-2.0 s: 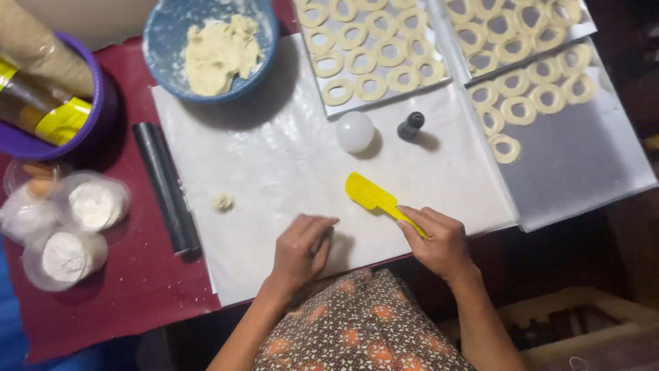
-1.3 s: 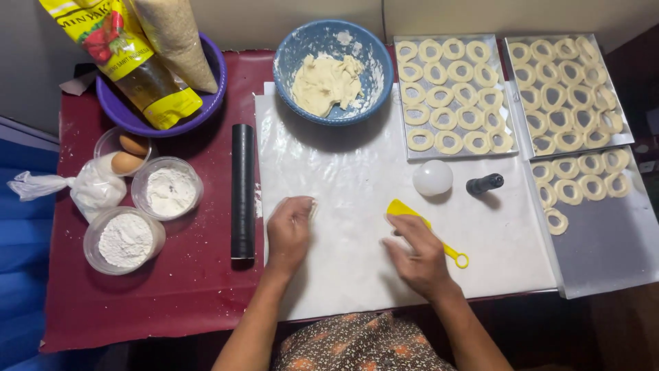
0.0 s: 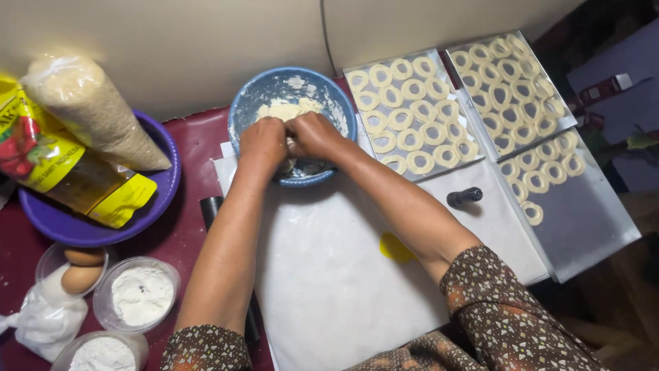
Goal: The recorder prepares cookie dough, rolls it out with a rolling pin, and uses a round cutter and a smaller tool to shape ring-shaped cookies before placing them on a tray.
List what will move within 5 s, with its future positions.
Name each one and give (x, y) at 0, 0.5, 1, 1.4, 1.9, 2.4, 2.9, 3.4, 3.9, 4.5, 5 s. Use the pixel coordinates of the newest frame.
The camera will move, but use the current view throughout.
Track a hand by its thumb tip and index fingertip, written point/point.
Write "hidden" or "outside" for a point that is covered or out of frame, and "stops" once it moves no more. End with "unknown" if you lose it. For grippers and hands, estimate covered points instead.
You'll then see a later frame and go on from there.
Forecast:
small piece of dough: hidden (284, 140) hidden hidden hidden hidden (356, 291) hidden hidden hidden hidden
left hand: (281, 141)/(279, 135) (272, 141)/(271, 133) (315, 211)/(336, 209) (318, 250)/(336, 233) (320, 276)/(347, 246) (315, 268)/(334, 237) (327, 263)/(350, 240) (327, 272)/(353, 244) (303, 254)/(324, 229) (331, 270)/(349, 242) (310, 275)/(332, 248)
right hand: (291, 145)/(290, 134) (294, 152)/(295, 146) (331, 243)/(321, 233) (303, 268)/(312, 223) (315, 256)/(318, 215) (308, 291)/(312, 236) (358, 233)/(340, 205) (312, 302)/(321, 238) (323, 305)/(317, 246) (313, 285)/(317, 233) (336, 306)/(331, 255)

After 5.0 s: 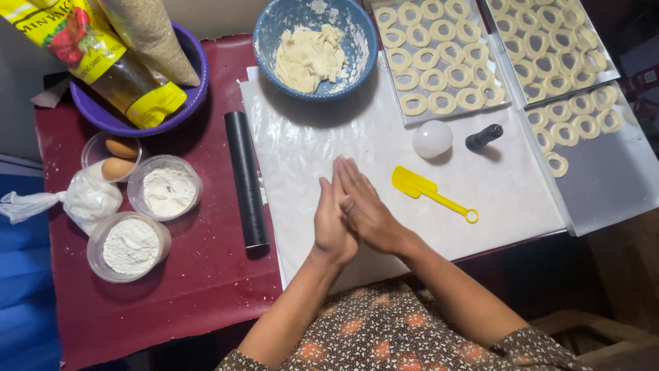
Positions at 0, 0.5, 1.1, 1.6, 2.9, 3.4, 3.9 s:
left hand: (314, 181)/(335, 161) (336, 177)/(356, 157) (323, 173)/(346, 153) (316, 173)/(332, 152) (336, 169)/(355, 149) (307, 170)/(329, 159) (339, 199)/(351, 203)
right hand: (340, 206)/(337, 162) (345, 167)/(341, 131) (347, 171)/(340, 137) (331, 211)/(322, 154) (337, 177)/(334, 138) (352, 211)/(352, 191) (366, 199)/(357, 200)

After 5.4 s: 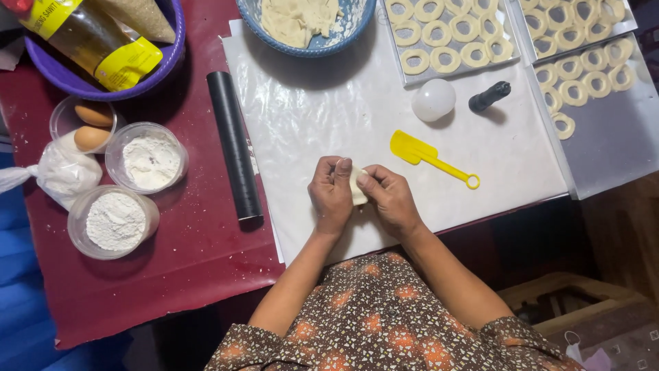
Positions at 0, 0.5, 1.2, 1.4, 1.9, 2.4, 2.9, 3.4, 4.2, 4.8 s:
yellow plastic spatula: (433, 160) (433, 160) (433, 160) (433, 160) (433, 160) (433, 160) (434, 157) (454, 120) stops
small piece of dough: (357, 185) (355, 184) (356, 157) (359, 152) (365, 147) (356, 147) (351, 152) stops
black rolling pin: (234, 145) (234, 145) (234, 145) (234, 145) (234, 145) (234, 145) (234, 145) (227, 154) (351, 139) (350, 170)
left hand: (347, 161)/(348, 169) (345, 171)/(342, 170) (342, 151)/(338, 142) (343, 154)/(337, 144) (367, 169)/(355, 142) (349, 185)/(357, 164) (350, 198)/(357, 168) (241, 189)/(213, 173) (316, 164)/(327, 130) (331, 169)/(307, 137)
right hand: (360, 181)/(353, 181) (359, 178)/(355, 176) (367, 157)/(365, 146) (368, 158)/(371, 142) (373, 158)/(374, 139) (370, 162)/(368, 141) (402, 172)/(400, 156) (430, 157)/(429, 148) (371, 98)/(379, 82) (365, 157)/(386, 115)

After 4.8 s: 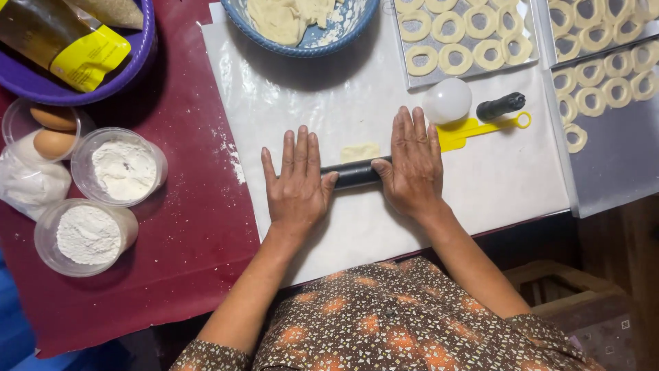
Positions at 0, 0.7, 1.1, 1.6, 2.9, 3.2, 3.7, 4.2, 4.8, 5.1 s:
black rolling pin: (355, 173) (352, 186) (345, 147) (341, 119) (359, 194) (361, 207) (364, 165) (380, 143) (360, 171) (340, 182)
left hand: (335, 171)/(311, 134) (339, 207)/(321, 171) (327, 129)/(303, 91) (316, 92)/(285, 64) (368, 234)/(339, 196) (334, 238)/(339, 205) (323, 162)/(345, 143) (390, 115)/(386, 101) (360, 151)/(362, 111) (328, 179)/(326, 138)
right hand: (373, 161)/(398, 114) (367, 203)/(393, 156) (354, 127)/(376, 84) (340, 78)/(357, 39) (381, 195)/(395, 144) (395, 208)/(398, 170) (396, 190)/(407, 165) (406, 137)/(423, 113) (362, 203)/(402, 162) (335, 244)/(359, 196)

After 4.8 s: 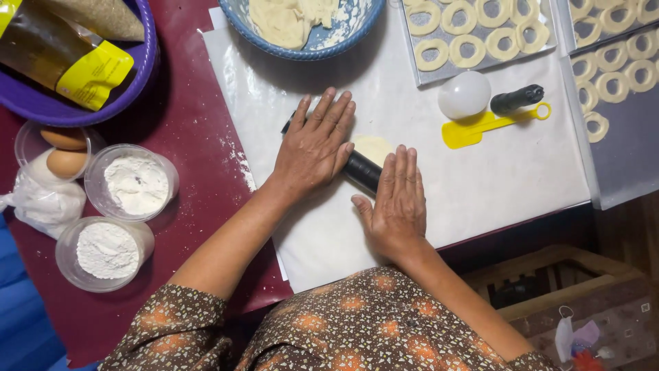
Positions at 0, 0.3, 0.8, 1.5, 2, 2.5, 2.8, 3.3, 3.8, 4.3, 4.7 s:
black rolling pin: (350, 165) (330, 176) (305, 205) (297, 155) (323, 174) (343, 205) (343, 198) (316, 132) (324, 171) (328, 192) (334, 209)
left hand: (350, 145)/(350, 103) (318, 174)/(314, 132) (283, 217)/(273, 189) (283, 161)/(260, 154) (318, 197)/(275, 180) (323, 242)/(309, 213) (304, 229)/(305, 195) (295, 137)/(276, 104) (307, 191)/(288, 159) (310, 214)/(293, 184) (313, 238)/(300, 208)
right hand: (355, 197)/(394, 154) (329, 238)/(350, 190) (343, 224)/(334, 196) (287, 112)/(295, 94) (337, 157)/(330, 118) (375, 200)/(372, 168) (375, 204)/(369, 175) (326, 111)/(333, 90) (344, 185)/(361, 144) (355, 218)/(365, 180) (369, 235)/(372, 206)

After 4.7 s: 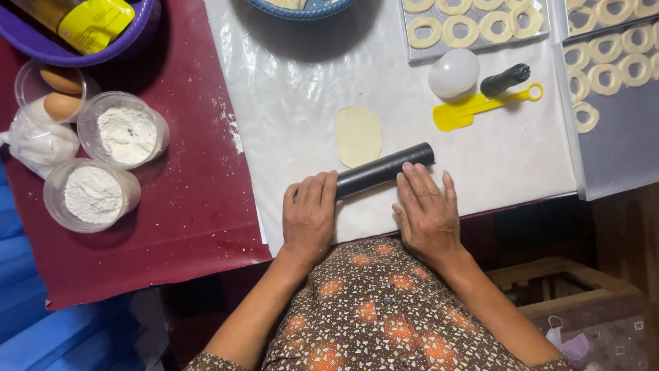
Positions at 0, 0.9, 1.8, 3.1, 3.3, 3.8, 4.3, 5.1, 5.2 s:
black rolling pin: (362, 177) (362, 175) (231, 107) (234, 121) stops
round translucent white cutter cup: (454, 73) (454, 73) (454, 73) (350, 133) (344, 136) stops
left hand: (340, 204)/(331, 172) (337, 196)/(332, 164) (244, 148)/(205, 125) (328, 165)/(313, 133) (329, 165)/(314, 133) (330, 166)/(315, 133) (330, 165)/(315, 133) (344, 176)/(305, 128) (352, 184)/(307, 127)
right hand: (396, 204)/(402, 176) (376, 203)/(390, 160) (485, 106)/(486, 92) (351, 150)/(346, 105) (347, 154)/(340, 110) (352, 139)/(350, 95) (359, 150)/(342, 109) (363, 153)/(328, 118) (363, 157)/(329, 119)

